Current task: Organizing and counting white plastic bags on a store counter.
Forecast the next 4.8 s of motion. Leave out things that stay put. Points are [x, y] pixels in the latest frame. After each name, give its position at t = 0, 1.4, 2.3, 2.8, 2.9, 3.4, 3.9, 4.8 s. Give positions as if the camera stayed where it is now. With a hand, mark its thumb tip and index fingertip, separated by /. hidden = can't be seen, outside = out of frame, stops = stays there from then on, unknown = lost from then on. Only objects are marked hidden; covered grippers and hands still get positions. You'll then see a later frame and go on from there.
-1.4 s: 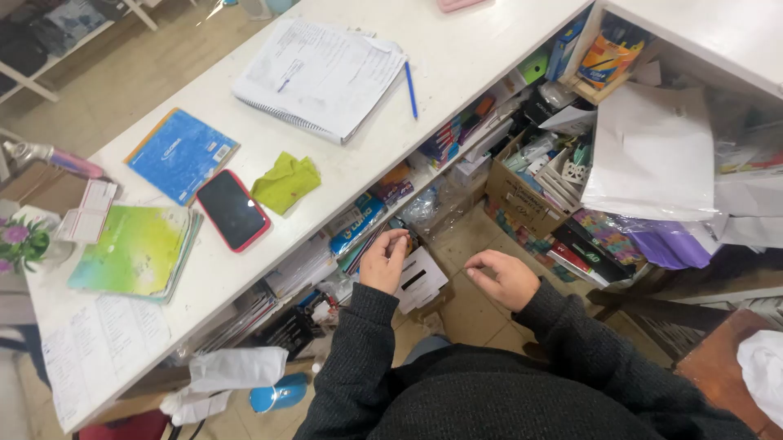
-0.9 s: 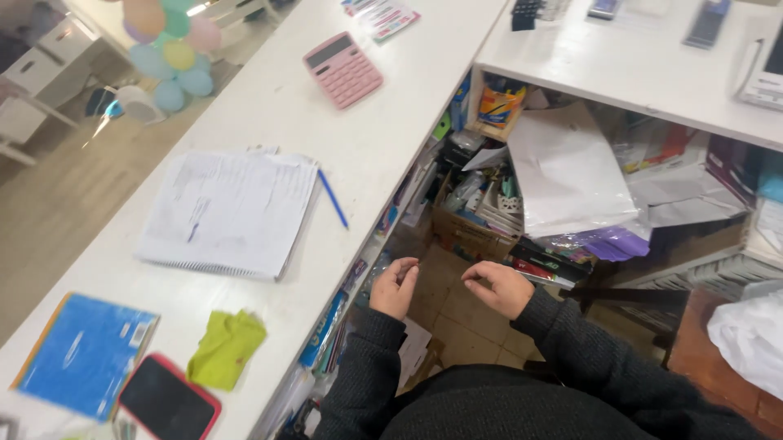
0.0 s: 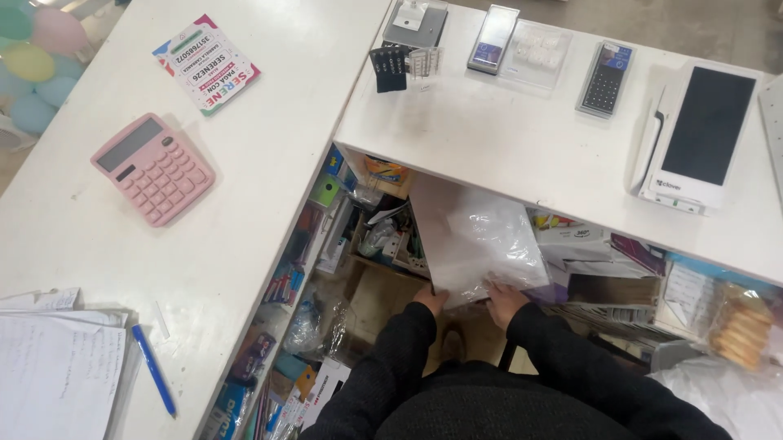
clear plastic pack of white bags: [475, 238] [477, 224] [477, 221] [477, 219] [477, 219] [476, 221] [475, 226] [485, 211]
left hand: [450, 291]/[441, 283] [439, 246]/[447, 252] [436, 248]/[445, 255] [437, 246]/[444, 259] [437, 247]/[443, 262] [435, 244]/[439, 252] [447, 261]/[439, 256] [423, 242]/[438, 240]
right hand: [489, 304]/[484, 280] [477, 268]/[472, 255] [461, 264]/[455, 256] [463, 259]/[462, 257] [464, 260]/[464, 254] [470, 253]/[470, 248] [497, 274]/[495, 260] [512, 253]/[515, 243]

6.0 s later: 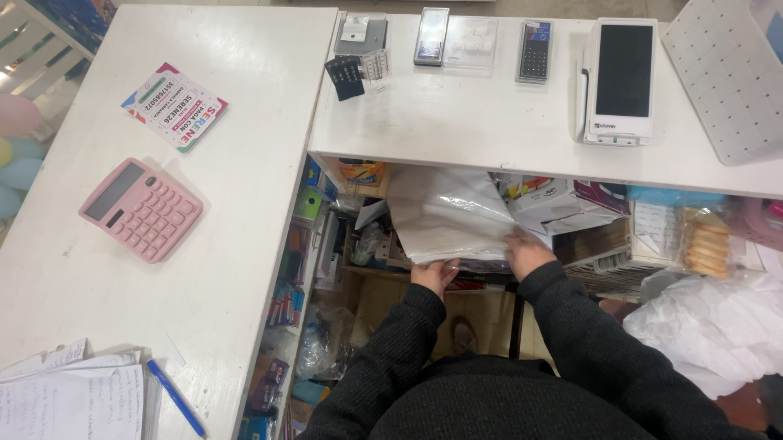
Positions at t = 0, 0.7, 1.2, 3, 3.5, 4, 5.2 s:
clear plastic pack of white bags: [449, 210] [433, 186] [427, 179] [472, 199] [462, 188] hidden [479, 238]
stack of white plastic bags: [447, 232] [451, 224] [461, 224] [666, 356] [554, 297] [451, 243] [216, 357]
left hand: [442, 254]/[439, 247] [437, 253]/[436, 248] [426, 264]/[430, 253] [479, 247]/[483, 250] [461, 262]/[462, 267] [251, 377]/[303, 323] outside
right hand: [509, 251]/[509, 240] [505, 224]/[500, 210] [527, 219]/[523, 201] outside unknown

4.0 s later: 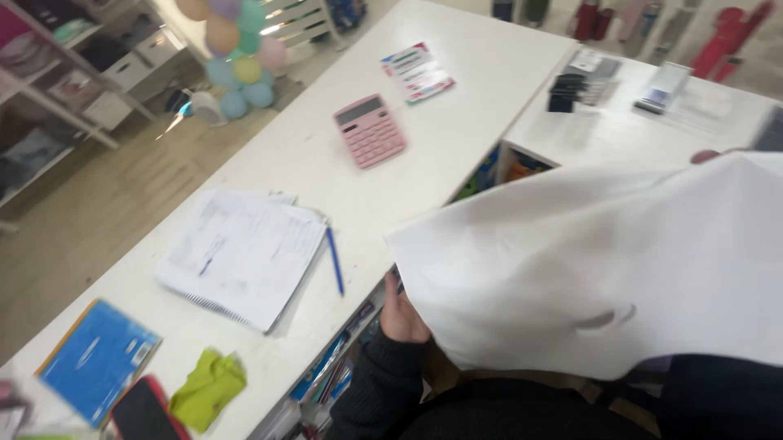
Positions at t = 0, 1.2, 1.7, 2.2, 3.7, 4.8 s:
clear plastic pack of white bags: hidden [608, 286] [608, 286] [608, 286] [630, 222] [638, 236]
stack of white plastic bags: [587, 269] [335, 270] [331, 284] [313, 269] stops
left hand: [392, 275]/[437, 263] [167, 357]/[196, 297] [362, 324]/[383, 306] [518, 319]/[518, 319] [578, 297]/[583, 306] [450, 316]/[456, 311]
right hand: outside/[737, 138] [436, 250]/[438, 236] [428, 249]/[444, 216] [555, 373]/[549, 374] [771, 251]/[741, 238] [501, 296]/[491, 292]

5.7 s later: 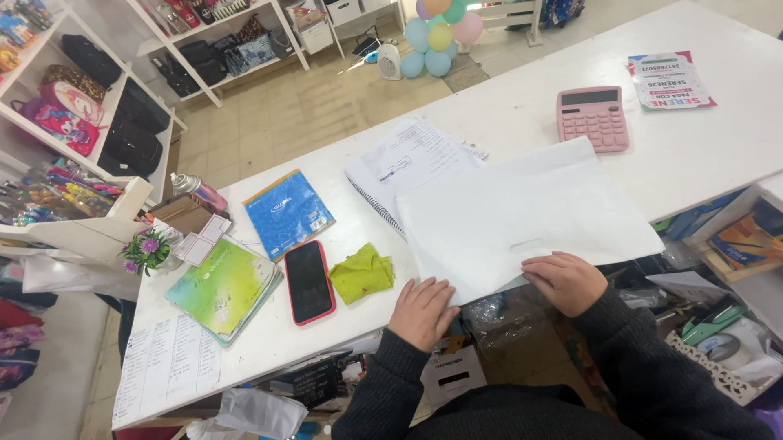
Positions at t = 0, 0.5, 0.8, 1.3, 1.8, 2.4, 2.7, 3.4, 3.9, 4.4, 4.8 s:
stack of white plastic bags: [520, 220] [523, 224] [529, 232] [558, 255] [525, 229] [510, 221] [509, 218] [489, 210] hidden hidden hidden
white plastic bag with handle: hidden [525, 215] [530, 219] [536, 203] [403, 190] [385, 225] [380, 239] outside outside outside outside
left hand: [456, 311]/[448, 288] [455, 291]/[456, 279] [488, 302]/[485, 306] [477, 261]/[469, 268] [330, 227]/[333, 219] [356, 250]/[356, 243] [313, 246]/[311, 227] outside outside outside outside
right hand: [530, 278]/[526, 270] [535, 320]/[533, 312] [551, 280]/[532, 288] [547, 278]/[539, 277] [569, 220]/[557, 213] [555, 202]/[557, 201] [554, 198]/[554, 192] [467, 299]/[441, 277] outside outside outside

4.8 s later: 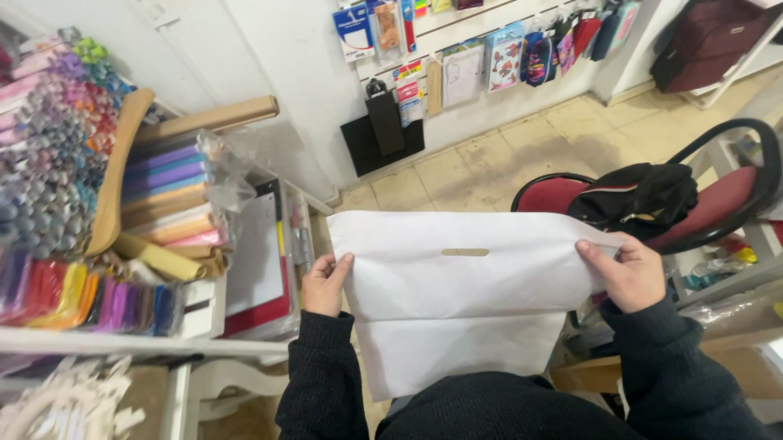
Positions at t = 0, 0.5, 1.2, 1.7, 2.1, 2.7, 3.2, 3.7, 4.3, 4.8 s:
white plastic bag with handle: [459, 306] [498, 208] [646, 139] [742, 62] outside outside outside outside outside outside
left hand: [348, 257]/[347, 257] [413, 149]/[412, 149] [625, 54]/[626, 55] outside outside outside outside outside [713, 102]/[731, 112] [582, 228]/[582, 245]
right hand: [584, 244]/[583, 237] [620, 179]/[619, 177] outside outside outside outside outside outside [708, 112]/[720, 121] [515, 233]/[519, 245]

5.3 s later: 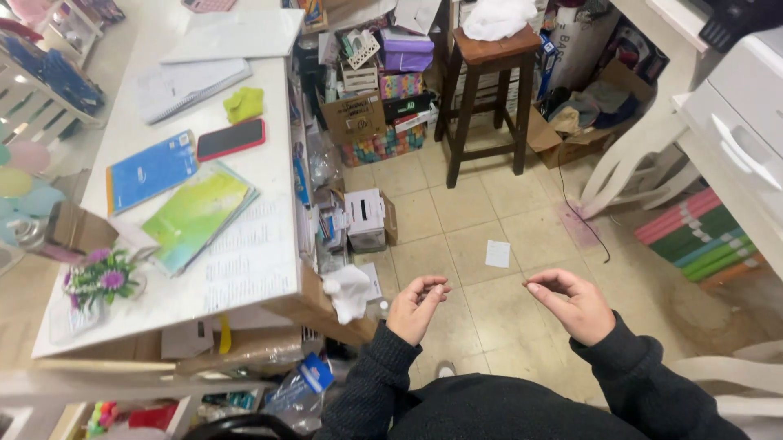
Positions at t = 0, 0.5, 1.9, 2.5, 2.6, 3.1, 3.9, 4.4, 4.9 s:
stack of white plastic bags: [235, 37] [235, 37] [255, 14] outside outside [257, 8] outside hidden hidden
white plastic bag with handle: hidden hidden hidden [262, 25] [254, 23] [205, 20] [349, 49] [477, 142] [572, 227]
left hand: [439, 289]/[444, 281] [448, 161]/[451, 160] [308, 62]/[298, 54] [288, 44]/[289, 56] [285, 45]/[289, 57] [255, 42]/[258, 53] [400, 45]/[393, 71] [579, 88]/[570, 98] [724, 227]/[729, 241]
right hand: [534, 290]/[529, 284] [507, 160]/[503, 160] [315, 25]/[310, 30] outside [306, 13]/[298, 14] [317, 61]/[289, 58] [320, 56]/[286, 58] [378, 173]/[378, 198] [451, 279]/[450, 286]

